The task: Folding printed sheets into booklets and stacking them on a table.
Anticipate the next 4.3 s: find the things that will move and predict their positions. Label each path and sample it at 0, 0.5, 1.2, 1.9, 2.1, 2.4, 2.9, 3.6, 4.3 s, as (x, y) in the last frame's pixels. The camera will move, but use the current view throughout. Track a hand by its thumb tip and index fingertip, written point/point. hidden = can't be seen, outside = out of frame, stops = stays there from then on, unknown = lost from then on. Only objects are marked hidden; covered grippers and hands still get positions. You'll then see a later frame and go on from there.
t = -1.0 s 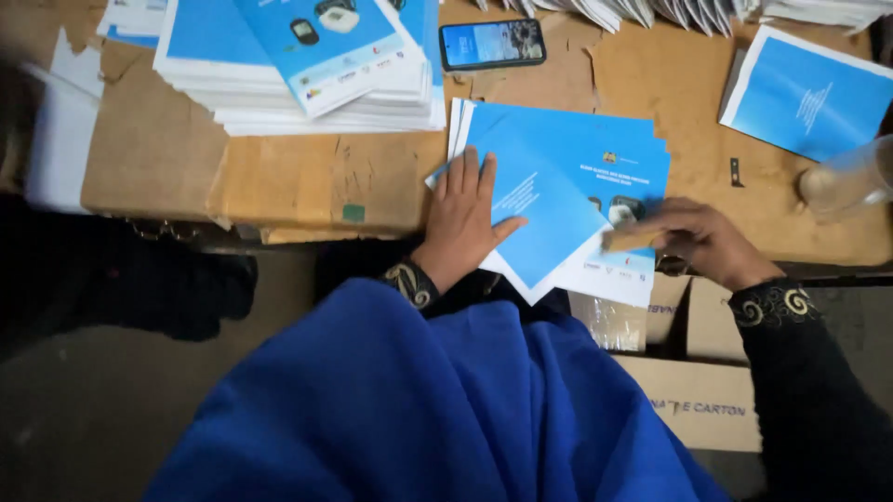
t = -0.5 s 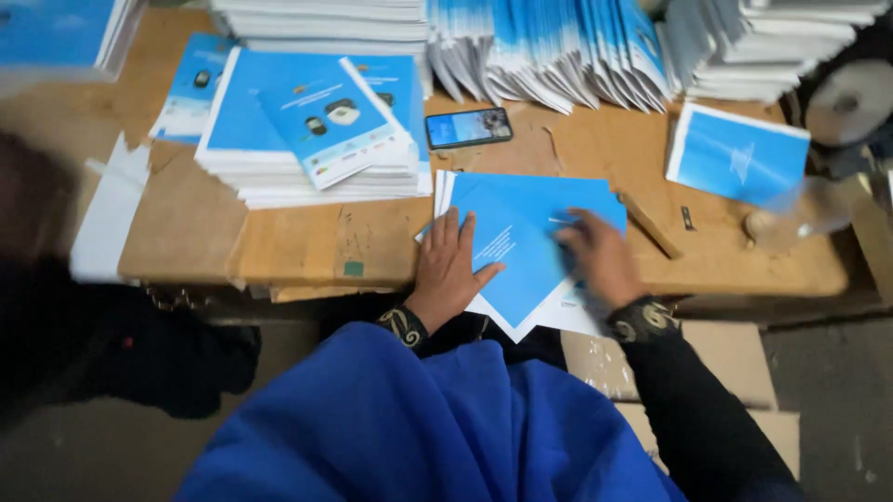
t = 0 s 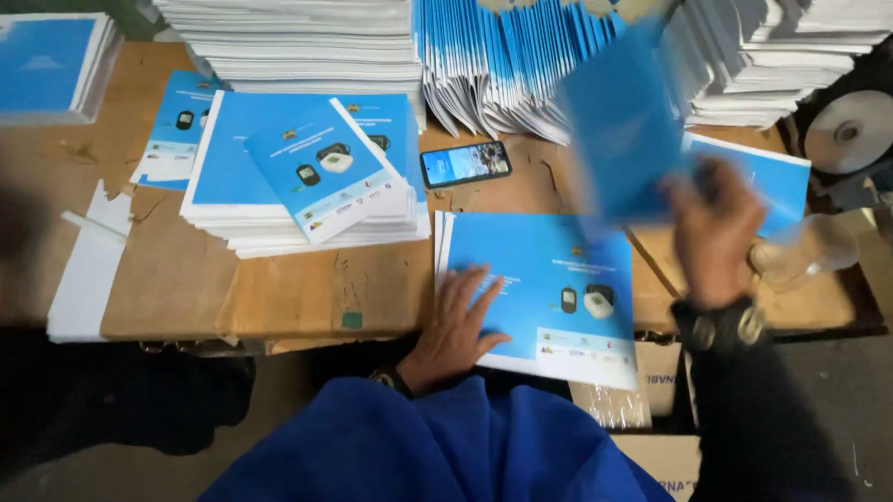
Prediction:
blue folded booklet cover: (621, 125) (624, 80) (634, 99) (645, 122) stops
blue printed cover sheet: (541, 296) (541, 296) (533, 300) (578, 309) (603, 303) (561, 267) (518, 337) (553, 386) (552, 422)
left hand: (510, 340)/(498, 283) (491, 339)/(495, 332) (489, 331)/(489, 332) (468, 280)/(462, 258) (470, 285)/(466, 277) (493, 319)/(485, 291) (493, 315)/(480, 265) (535, 382)/(533, 358) (523, 377)/(515, 375)
right hand: (664, 181)/(671, 186) (638, 137)/(656, 96) (581, 383)/(580, 331) (631, 309)/(662, 304) (646, 313)/(686, 300) (554, 339)/(575, 334) (562, 340)/(528, 325) (582, 349)/(596, 339) (553, 364)/(564, 368)

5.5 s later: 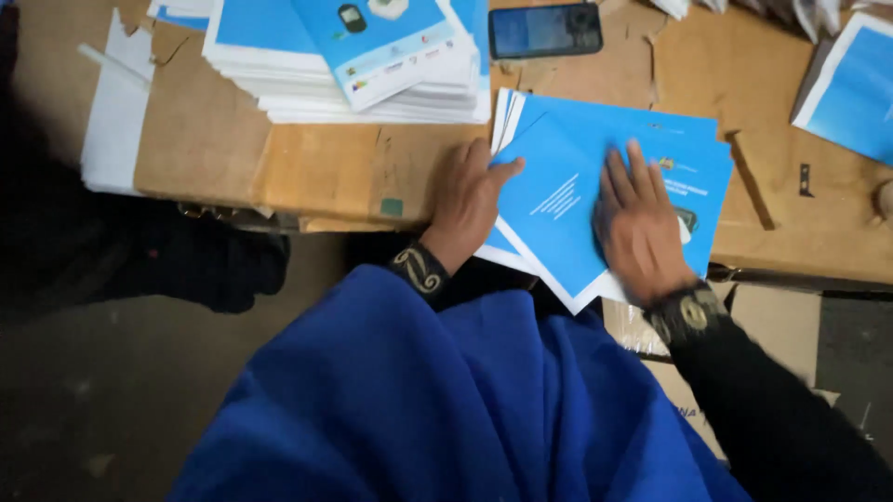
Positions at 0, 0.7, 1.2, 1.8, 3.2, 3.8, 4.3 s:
wooden folding stick: (751, 179) (671, 183) (615, 187) (624, 205) hidden (785, 201) (785, 201)
blue printed cover sheet: (561, 209) (568, 207) (562, 199) (563, 207) outside hidden hidden
blue printed cover sheet: (684, 181) (684, 181) (684, 181) (684, 181) (684, 181) (601, 198) (622, 210)
left hand: (500, 168)/(529, 159) (529, 201)/(517, 158) (528, 200)/(522, 145) (531, 196)/(520, 145) (474, 207)/(472, 178) (470, 207)/(491, 183) (514, 191)/(533, 177)
right hand: (597, 202)/(599, 164) (762, 169)/(773, 152) (634, 187)/(622, 180) (648, 205)/(634, 209) (765, 71)/(807, 28) (593, 311)/(607, 250) (597, 312)/(610, 254)

